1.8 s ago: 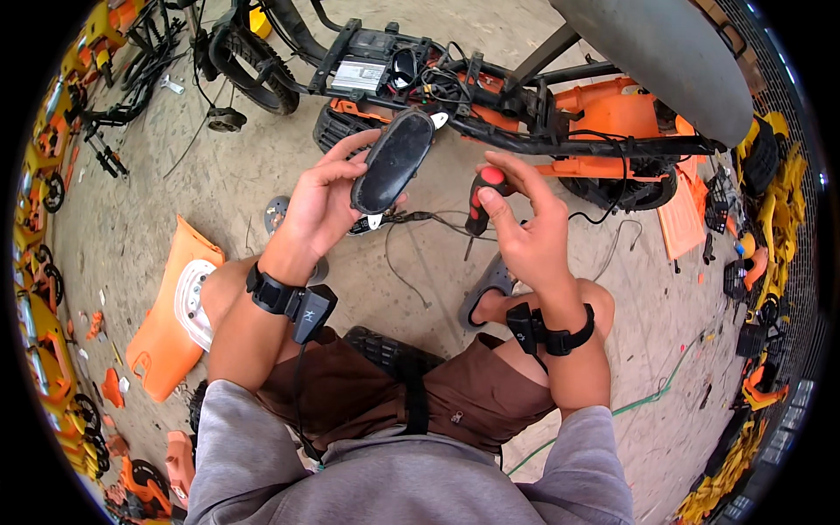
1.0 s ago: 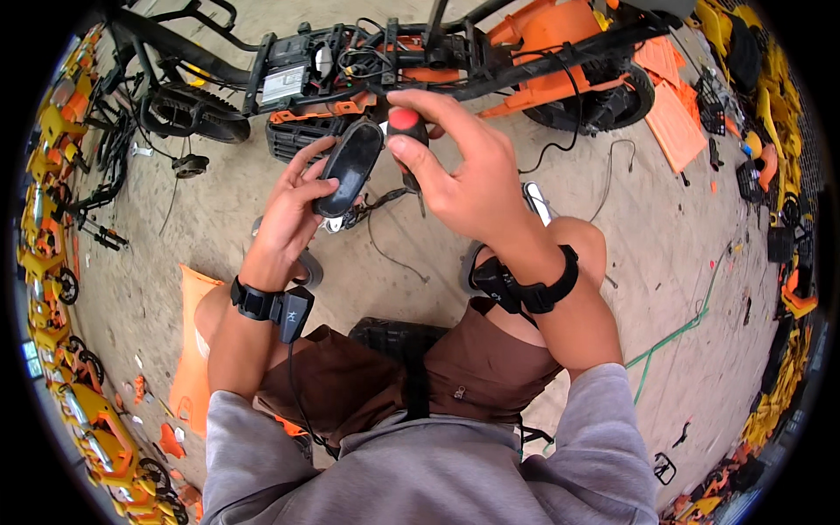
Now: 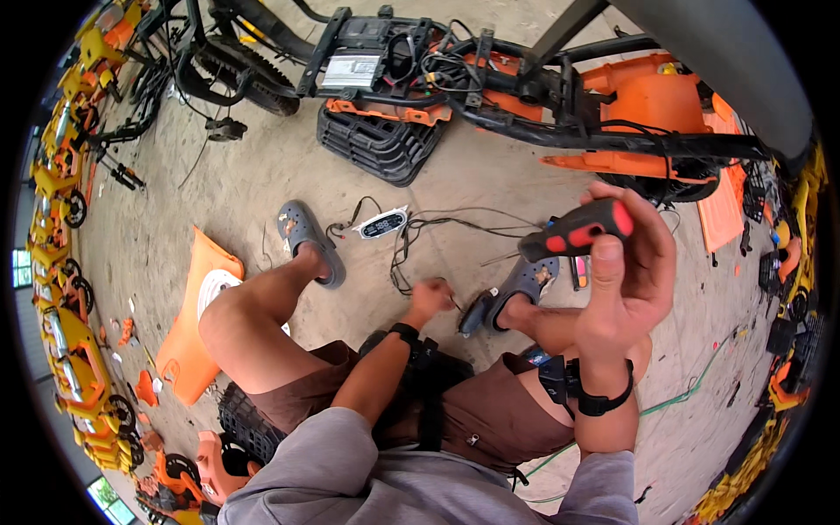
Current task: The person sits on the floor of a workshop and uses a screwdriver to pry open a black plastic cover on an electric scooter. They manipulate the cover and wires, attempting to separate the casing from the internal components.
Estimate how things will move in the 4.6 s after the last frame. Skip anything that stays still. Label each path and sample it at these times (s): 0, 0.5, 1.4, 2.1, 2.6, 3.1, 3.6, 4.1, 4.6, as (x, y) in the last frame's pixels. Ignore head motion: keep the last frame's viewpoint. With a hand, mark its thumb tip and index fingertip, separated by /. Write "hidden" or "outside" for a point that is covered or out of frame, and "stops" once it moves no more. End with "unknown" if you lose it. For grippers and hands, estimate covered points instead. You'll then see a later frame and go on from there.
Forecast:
red and black screwdriver: (572, 232) (521, 224) (460, 215) (468, 258) (446, 231) (497, 198) (488, 235) (498, 228) (484, 240)
black oval plastic cover: (402, 60) (402, 60) (402, 60) (402, 60) (402, 60) (402, 60) (388, 70) (425, 83) (448, 181)
left hand: (442, 289)/(443, 285) (386, 275)/(386, 271) (374, 241)/(368, 240) (436, 214)/(441, 203) (432, 200)/(437, 192) (415, 158)/(417, 148) (401, 97)/(401, 96) (393, 117)/(399, 108) (374, 215)/(390, 203)
right hand: (597, 241)/(622, 195) (537, 244)/(570, 193) (454, 226)/(462, 193) (483, 167)/(465, 169) (476, 180)/(464, 160) (465, 193)/(485, 165) (457, 235)/(488, 191) (478, 196)/(474, 191) (476, 190)/(484, 196)

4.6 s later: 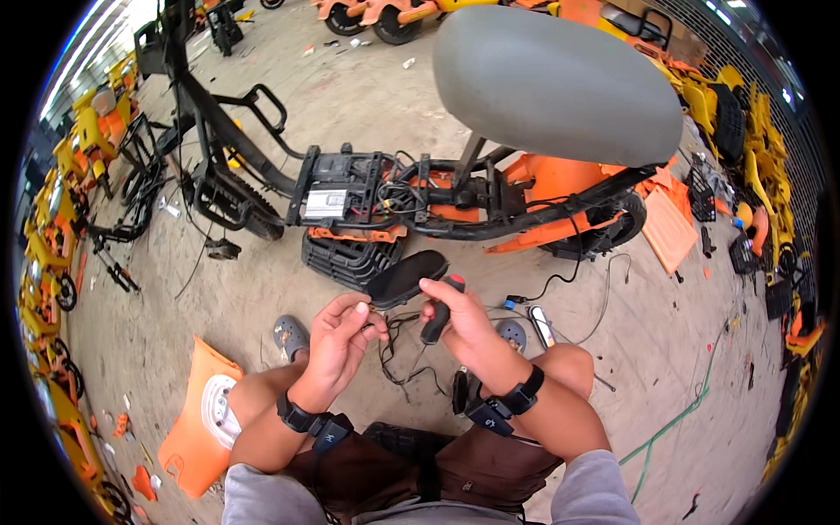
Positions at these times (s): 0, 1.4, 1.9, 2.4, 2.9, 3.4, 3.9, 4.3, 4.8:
red and black screwdriver: (438, 315) (491, 293) (452, 322) (427, 330) (425, 333) stops
black oval plastic cover: (406, 278) (458, 248) (407, 302) (376, 316) (377, 321) (379, 331) (376, 331) (373, 333) (370, 334)
white-framed speedometer panel: hidden (368, 332) (368, 298) (372, 278) (382, 283) (376, 300) (376, 311) stops
left hand: (360, 307)/(370, 298) (367, 335)/(356, 331) (362, 300)/(355, 312) (357, 308)/(372, 314) (365, 316)/(376, 320) (358, 306)/(380, 305) (364, 314)/(384, 315) (379, 328)/(388, 319) (383, 334)/(386, 318)
right hand: (426, 281)/(433, 285) (469, 273)/(471, 275) (431, 306)/(426, 294) (403, 312)/(403, 285) (403, 306)/(400, 296) (399, 314)/(400, 302) (396, 314)/(403, 296) (396, 318)/(402, 300) (393, 321)/(399, 301)

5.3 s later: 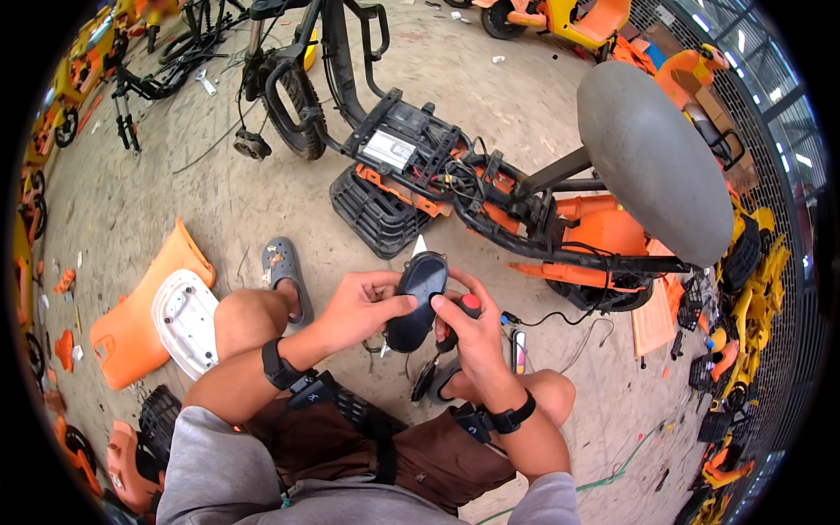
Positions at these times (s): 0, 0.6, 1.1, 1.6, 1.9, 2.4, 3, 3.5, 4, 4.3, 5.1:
left hand: (414, 301)/(420, 290) (392, 272)/(407, 271) (385, 279)/(401, 267) (382, 262)/(385, 263) (389, 275)/(396, 268) (388, 283)/(391, 272) (393, 291)/(399, 282) (393, 293)/(402, 283) stops
right hand: (436, 299)/(443, 272) (445, 290)/(447, 271) (448, 287)/(449, 271) (445, 289)/(448, 273) stops

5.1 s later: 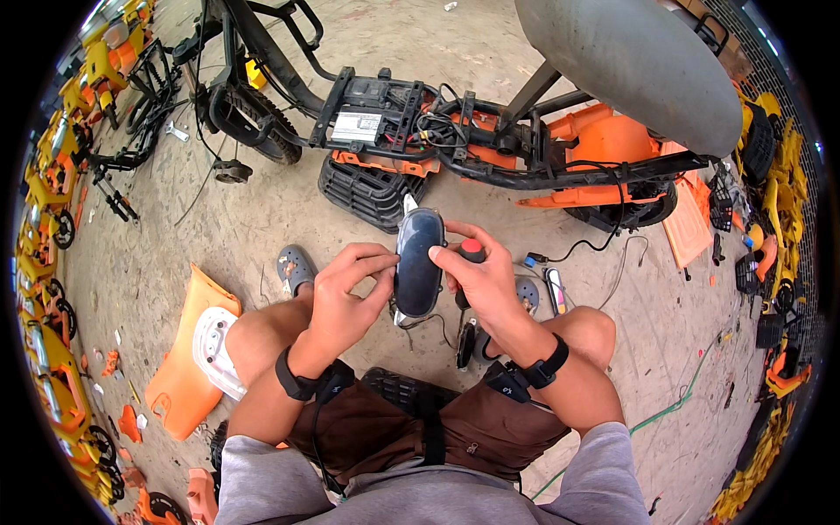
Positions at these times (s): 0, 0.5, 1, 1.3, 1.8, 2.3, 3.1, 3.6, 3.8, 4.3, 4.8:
red and black screwdriver: (467, 272) (467, 272) (466, 274) (470, 273) (461, 282) (504, 244) (510, 258) (498, 259) (485, 259) (481, 258) (478, 254)
black oval plastic cover: (419, 262) (418, 263) (417, 265) (422, 258) (416, 262) (410, 279) (414, 290) (414, 291) (410, 288) stops
white-framed speedometer panel: (403, 260) (403, 261) (401, 263) (407, 257) (403, 262) (399, 277) (406, 283) (407, 285) (402, 282) stops
left hand: (386, 273)/(396, 261) (389, 269)/(391, 250) (387, 267)/(396, 257) (398, 268)/(404, 250) (409, 276)/(411, 250) (406, 285)/(403, 275) (410, 296)/(408, 279) (411, 297)/(407, 276) (404, 292)/(400, 273) stops
right hand: (434, 250)/(441, 228) (434, 250)/(440, 227) (432, 253)/(439, 227) (439, 248)/(446, 224) (431, 254)/(441, 227) (507, 224)/(533, 173) (555, 244)/(574, 205) (534, 247)/(559, 210) (516, 260)/(544, 197) (525, 266)/(567, 192) (538, 263)/(546, 200)

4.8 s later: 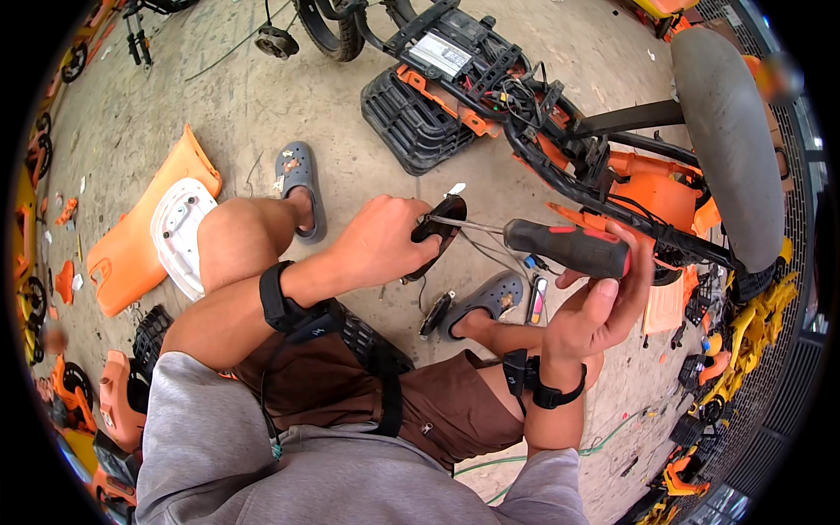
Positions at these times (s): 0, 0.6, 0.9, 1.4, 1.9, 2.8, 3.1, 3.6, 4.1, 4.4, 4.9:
right hand: (610, 282)/(639, 229) (614, 281)/(634, 238) (610, 281)/(626, 238) (613, 285)/(621, 242) (610, 276)/(628, 238) (607, 264)/(625, 227) (599, 258)/(622, 224) (597, 264)/(618, 232) (600, 265)/(613, 229) (590, 258)/(609, 227) (593, 258)/(612, 217)

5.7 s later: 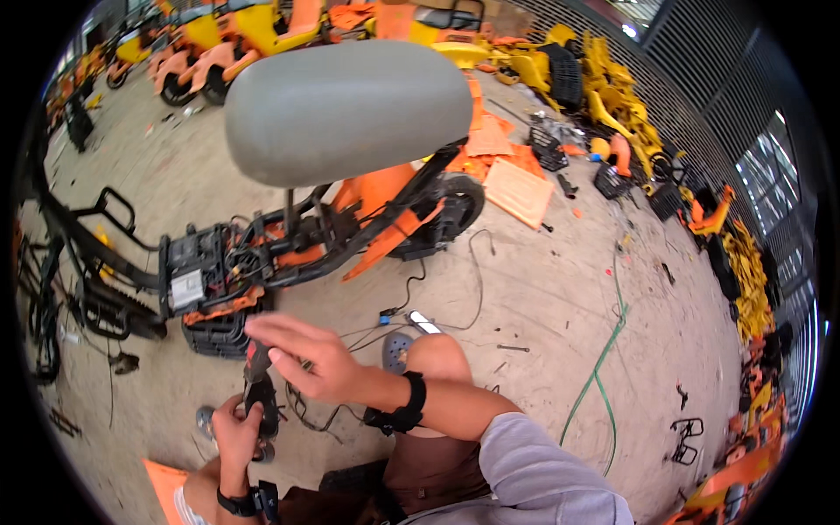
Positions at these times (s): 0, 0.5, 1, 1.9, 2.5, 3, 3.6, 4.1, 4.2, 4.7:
left hand: (256, 406)/(251, 400) (250, 403)/(247, 396) (248, 402)/(244, 393) (246, 403)/(241, 393) (249, 404)/(245, 396) (249, 403)/(245, 395) (246, 403)/(241, 395) stops

